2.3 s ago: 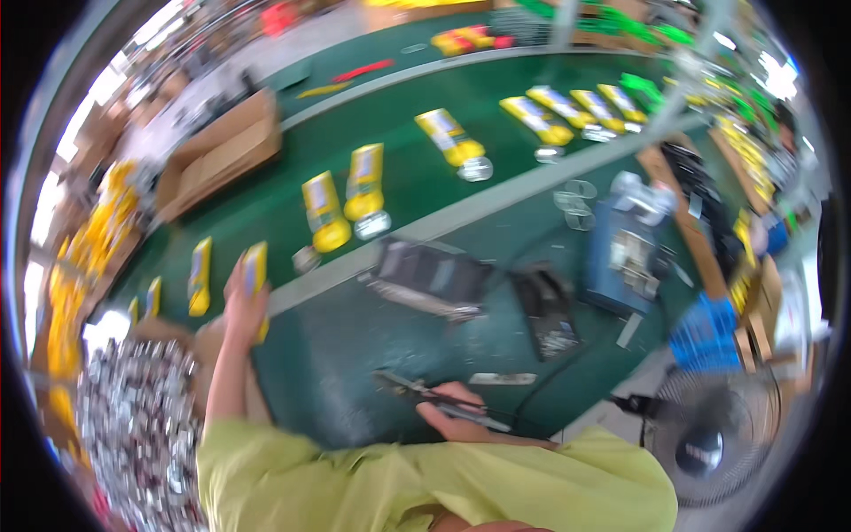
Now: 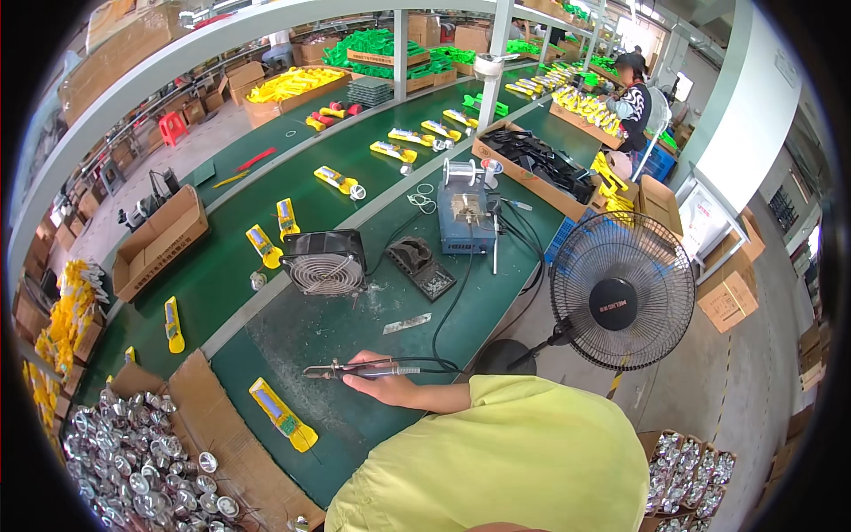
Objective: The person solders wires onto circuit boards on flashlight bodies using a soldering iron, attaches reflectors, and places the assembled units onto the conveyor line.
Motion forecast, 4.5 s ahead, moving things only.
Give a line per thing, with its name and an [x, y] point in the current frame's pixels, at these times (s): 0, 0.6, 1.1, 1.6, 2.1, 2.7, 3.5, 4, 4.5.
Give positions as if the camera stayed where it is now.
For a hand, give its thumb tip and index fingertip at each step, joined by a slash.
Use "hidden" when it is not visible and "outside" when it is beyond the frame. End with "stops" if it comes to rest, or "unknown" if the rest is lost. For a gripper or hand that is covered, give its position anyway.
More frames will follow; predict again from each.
soldering iron: [366, 368] [380, 368] [375, 369] [372, 359] [370, 384] [358, 397] [351, 401] stops
right hand: [348, 379]/[350, 370] [362, 378]/[365, 370] [360, 377]/[363, 370] [365, 366]/[364, 356] [358, 391]/[358, 383] [342, 409]/[340, 395] [339, 411]/[338, 399] [342, 418]/[344, 408] [344, 415]/[347, 406]

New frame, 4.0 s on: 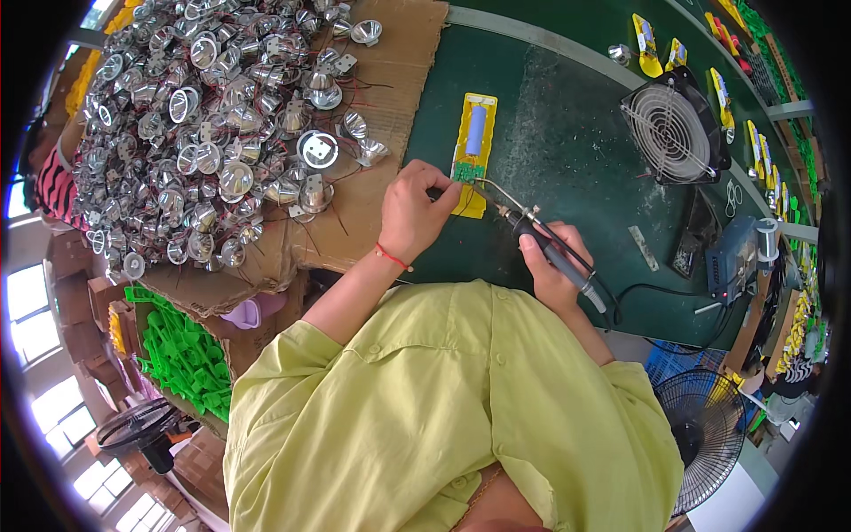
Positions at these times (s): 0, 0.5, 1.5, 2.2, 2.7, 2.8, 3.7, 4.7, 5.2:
soldering iron: [547, 246] [548, 245] [551, 236] [573, 235] [582, 231] [581, 228] [583, 221] [597, 224] [587, 227]
yellow flashlight body: [472, 154] [472, 154] [472, 154] [472, 154] [549, 63] [578, 32] [631, 25] stops
yellow flashlight body: outside outside outside outside outside outside [502, 57] [493, 145] [493, 145]
silver reflector with wires: hidden hidden hidden [441, 226] [558, 118] [583, 77] [625, 53] stops
left hand: [456, 187]/[447, 190] [455, 187]/[447, 187] [456, 189]/[447, 193] [451, 188]/[440, 191] [486, 89]/[482, 93] [529, 47]/[524, 51] [458, 105]/[483, 69] [371, 156]/[355, 126] [397, 154]/[404, 136]
right hand: [524, 237]/[537, 232] [527, 236]/[539, 233] [527, 226]/[535, 219] [557, 230]/[566, 223] [568, 218]/[575, 216] [569, 217]/[575, 215] [571, 209]/[577, 209] [583, 214]/[588, 210] [571, 215]/[577, 211]

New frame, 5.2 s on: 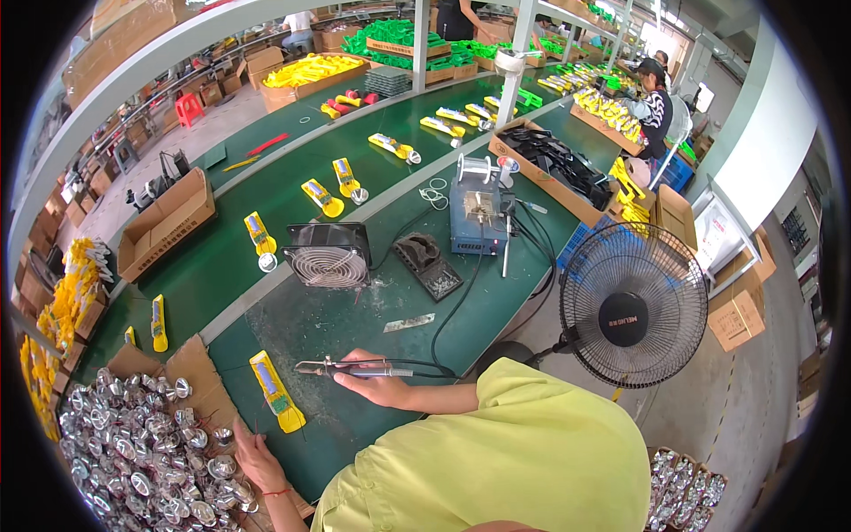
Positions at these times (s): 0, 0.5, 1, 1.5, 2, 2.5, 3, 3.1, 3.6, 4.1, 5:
soldering iron: [356, 368] [359, 372] [362, 374] [352, 388] [343, 387] [348, 388] [354, 389] [354, 391] [357, 386] [361, 364] [361, 366]
yellow flashlight body: [277, 391] [277, 391] [277, 391] [277, 391] [277, 391] [277, 391] [277, 391] [277, 391] [277, 391] [248, 336] [245, 253]
yellow flashlight body: [158, 323] [158, 323] [158, 323] [158, 323] [158, 323] [158, 323] [158, 323] [158, 323] [158, 323] [158, 323] [174, 302]
silver reflector with wires: hidden [275, 446] hidden hidden hidden hidden hidden hidden [283, 440] [252, 376] [247, 282]
left hand: [255, 438]/[247, 427] [263, 427]/[267, 430] [276, 414]/[278, 414] [288, 420]/[291, 422] [290, 421]/[291, 424] [288, 420]/[290, 423] [293, 418]/[293, 419] [293, 417]/[292, 418] [293, 426]/[290, 430] [246, 371]/[248, 376] [183, 325]/[171, 299]
right hand: [339, 377]/[342, 369] [339, 381]/[341, 373] [351, 384]/[352, 373] [339, 398]/[339, 386] [327, 397]/[331, 388] unknown

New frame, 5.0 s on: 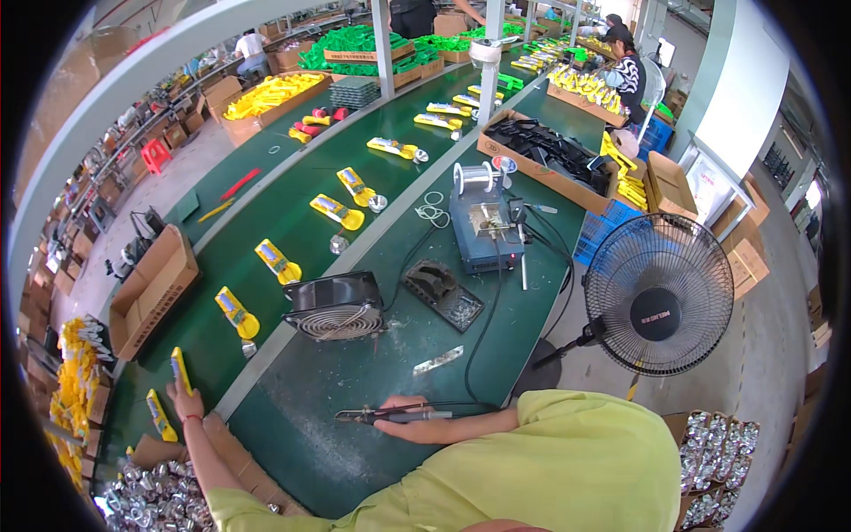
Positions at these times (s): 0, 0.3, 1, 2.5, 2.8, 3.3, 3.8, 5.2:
soldering iron: [395, 415] [399, 413] [402, 404] [389, 441] [395, 434] [396, 439] hidden [419, 410]
yellow flashlight body: [179, 372] [205, 386] [311, 459] stops
silver reflector with wires: hidden hidden outside [347, 501] [346, 502] hidden hidden [370, 487]
left hand: [194, 394]/[176, 370] [218, 409]/[197, 381] outside [329, 472]/[327, 476] [328, 474]/[329, 478] [335, 473]/[334, 474] [338, 473]/[337, 474] [302, 462]/[307, 437]
right hand: [379, 425]/[382, 417] [380, 422]/[382, 415] [398, 413]/[397, 403] [371, 452]/[374, 443] [376, 444]/[377, 435] [378, 450]/[379, 440] unknown

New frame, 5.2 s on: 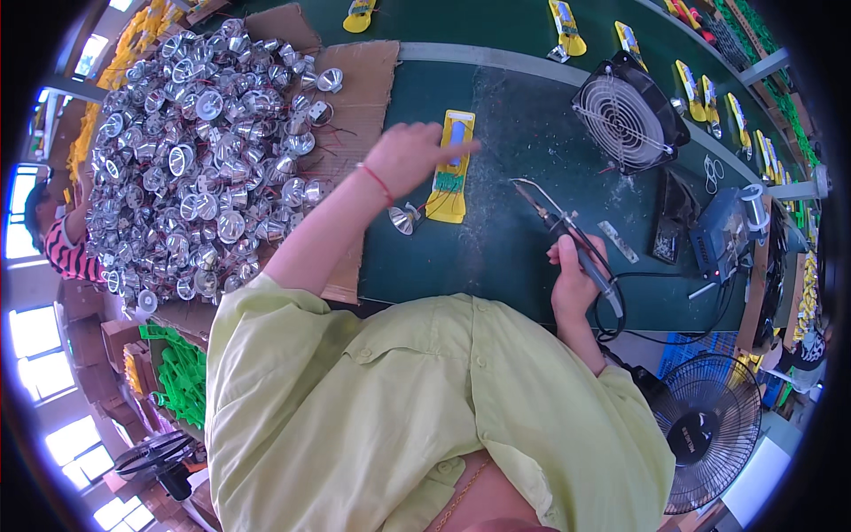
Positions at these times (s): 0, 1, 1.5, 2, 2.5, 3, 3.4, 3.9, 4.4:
soldering iron: [580, 250] [552, 261] [548, 258] [565, 255] [565, 258] [554, 261] [553, 259] [557, 260] [584, 251]
yellow flashlight body: [451, 166] [459, 190] stops
left hand: [428, 157]/[464, 146] [458, 197]/[457, 191] [458, 195]/[452, 191] [458, 195]/[454, 192] [418, 173]/[420, 158] [458, 201]/[460, 195] [460, 206]/[460, 198] [457, 206]/[457, 199] [440, 188]/[452, 162]
right hand: [565, 240]/[569, 234] [529, 248]/[539, 242] [525, 246]/[534, 238] [547, 244]/[554, 236] [543, 247]/[552, 240] [531, 249]/[541, 242] [528, 248]/[538, 241] [532, 249]/[540, 242] [564, 237]/[572, 233]

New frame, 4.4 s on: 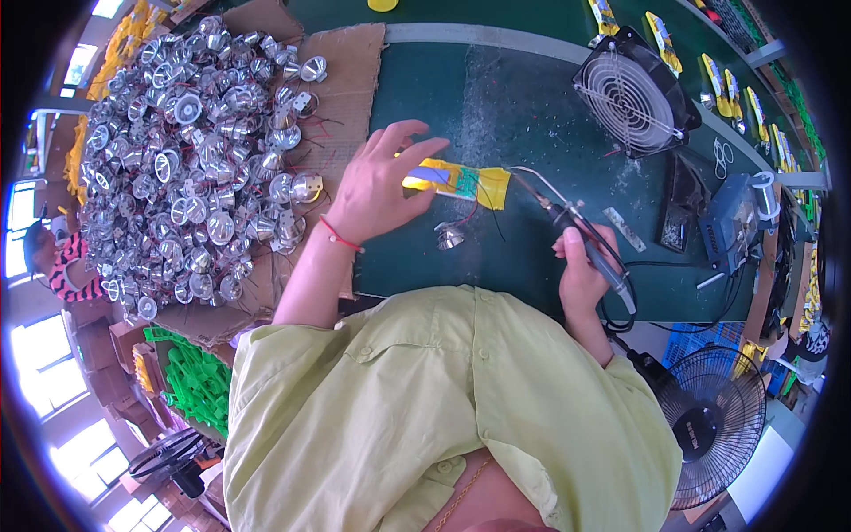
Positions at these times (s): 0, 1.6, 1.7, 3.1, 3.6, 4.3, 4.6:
soldering iron: [588, 245] [587, 221] [586, 223] [550, 237] [548, 244] [560, 240] [573, 249]
yellow flashlight body: [449, 178] [490, 10] stops
silver reflector with wires: hidden [283, 99] [284, 97] hidden [396, 209] [402, 213] [405, 214]
left hand: [431, 181]/[443, 153] [315, 118]/[319, 109] [317, 118]/[321, 109] [439, 185]/[427, 191] [425, 203]/[422, 199] [442, 192]/[431, 192] [422, 158]/[418, 153]
right hand: [566, 230]/[575, 224] [580, 220]/[585, 214] [577, 222]/[583, 216] [525, 224]/[532, 216] [523, 232]/[533, 224] [537, 228]/[544, 220] [556, 233]/[562, 226]

